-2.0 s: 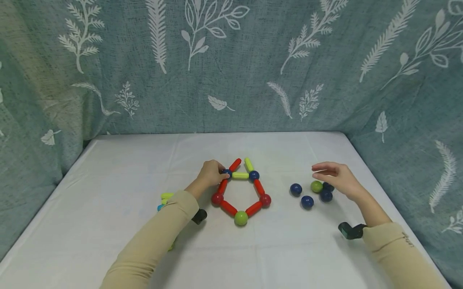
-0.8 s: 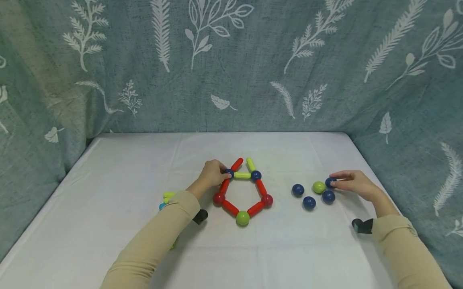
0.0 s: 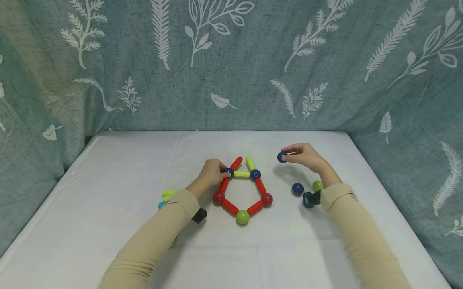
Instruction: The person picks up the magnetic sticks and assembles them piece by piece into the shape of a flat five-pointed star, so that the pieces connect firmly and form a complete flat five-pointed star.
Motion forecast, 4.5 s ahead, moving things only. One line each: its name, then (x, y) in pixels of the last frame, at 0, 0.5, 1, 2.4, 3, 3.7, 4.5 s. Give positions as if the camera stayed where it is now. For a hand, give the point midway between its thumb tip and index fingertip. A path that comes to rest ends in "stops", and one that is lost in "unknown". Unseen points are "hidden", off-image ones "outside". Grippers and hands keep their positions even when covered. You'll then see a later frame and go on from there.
dark blue magnetic ball: (282, 157) (254, 150) (244, 154) (244, 158) (244, 158) (233, 156) (216, 160)
left hand: (220, 171) (220, 172) (221, 173) (221, 173) (220, 173) (213, 175) (206, 182)
right hand: (271, 154) (244, 148) (234, 151) (243, 163) (243, 163) (247, 174) (252, 183)

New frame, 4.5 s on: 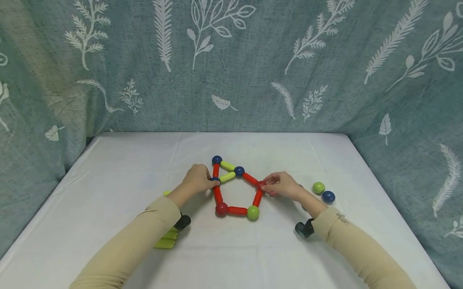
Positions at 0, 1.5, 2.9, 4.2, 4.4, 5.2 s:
dark blue magnetic ball: (217, 161) (201, 175) stops
lime green magnetic stick: (166, 193) hidden (186, 169) (236, 162) stops
left hand: (206, 183) (186, 185) (175, 169) (224, 165) (222, 164) (195, 169)
right hand: (253, 184) (247, 170) (256, 194) stops

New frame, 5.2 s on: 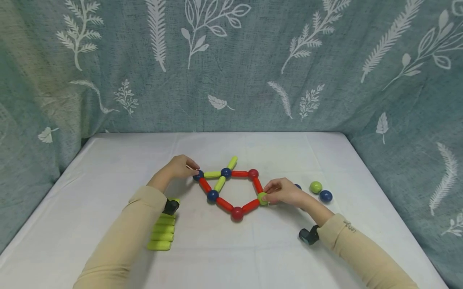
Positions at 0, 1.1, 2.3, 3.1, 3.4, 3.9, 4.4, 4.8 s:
dark blue magnetic ball: (198, 175) (208, 213) (213, 219) stops
lime green magnetic stick: (232, 163) (213, 175) (211, 181) stops
lime green magnetic stick: (176, 201) hidden (171, 201) (181, 183) (200, 169) (214, 167) (219, 169) (219, 169)
left hand: (191, 170) (198, 209) (160, 198) (172, 181) (189, 168) (204, 165) stops
right hand: (253, 194) (253, 167) stops

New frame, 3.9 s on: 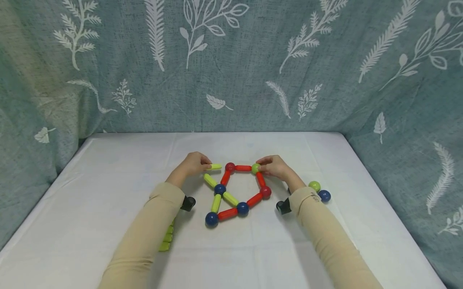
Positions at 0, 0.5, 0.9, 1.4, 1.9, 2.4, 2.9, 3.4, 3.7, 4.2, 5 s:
dark blue magnetic ball: (211, 219) (211, 219) (211, 219) (211, 219) (212, 219) (197, 204) (195, 184) (198, 179) stops
lime green magnetic stick: (210, 181) (210, 181) (210, 181) (210, 181) (210, 181) (215, 171) (227, 167) (232, 167) stops
lime green magnetic stick: (213, 167) (217, 169) (217, 169) (217, 169) (217, 169) (227, 165) (241, 165) (247, 168) stops
left hand: (202, 165) (206, 167) (205, 164) (204, 200) (205, 217) (190, 202) (188, 183) (192, 177) stops
right hand: (248, 165) (248, 165) (248, 165) (248, 165) (247, 166) (254, 177) (256, 193) (256, 201) (255, 200) (261, 189) (301, 176)

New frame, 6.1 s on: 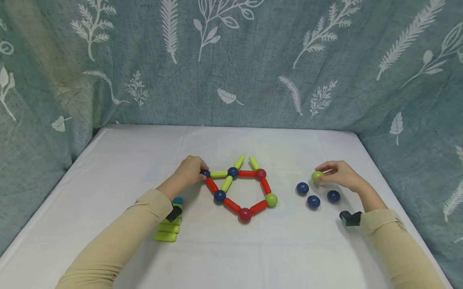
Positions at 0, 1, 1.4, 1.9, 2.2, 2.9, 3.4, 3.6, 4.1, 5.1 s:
dark blue magnetic ball: (205, 174) (205, 174) (205, 174) (205, 174) (205, 174) (205, 174) (205, 173) (205, 174) (204, 178) (202, 186)
lime green magnetic stick: (254, 163) (254, 163) (254, 163) (254, 163) (254, 163) (254, 163) (254, 163) (254, 163) (254, 163) (242, 160)
lime green magnetic ball: (318, 177) (260, 149) (249, 149) (247, 152) (247, 153) (246, 155) (246, 154) (247, 154) (247, 154) (233, 152)
right hand: (305, 174) (250, 148) (239, 148) (237, 152) (236, 153) (234, 153) (238, 153) (248, 164) (261, 190) (262, 178)

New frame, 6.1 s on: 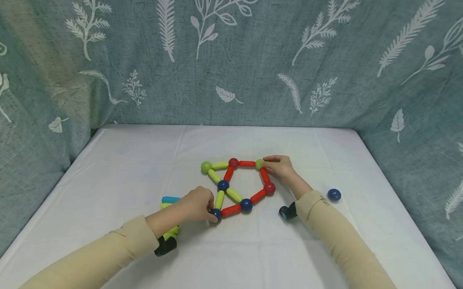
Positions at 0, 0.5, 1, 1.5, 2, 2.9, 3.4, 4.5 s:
light blue magnetic stick: (171, 200) (171, 200) (173, 200) (177, 188) (221, 152) (242, 154) stops
left hand: (206, 214) (175, 193) (163, 197) (169, 187) (209, 152) (231, 156) (230, 156) (201, 164)

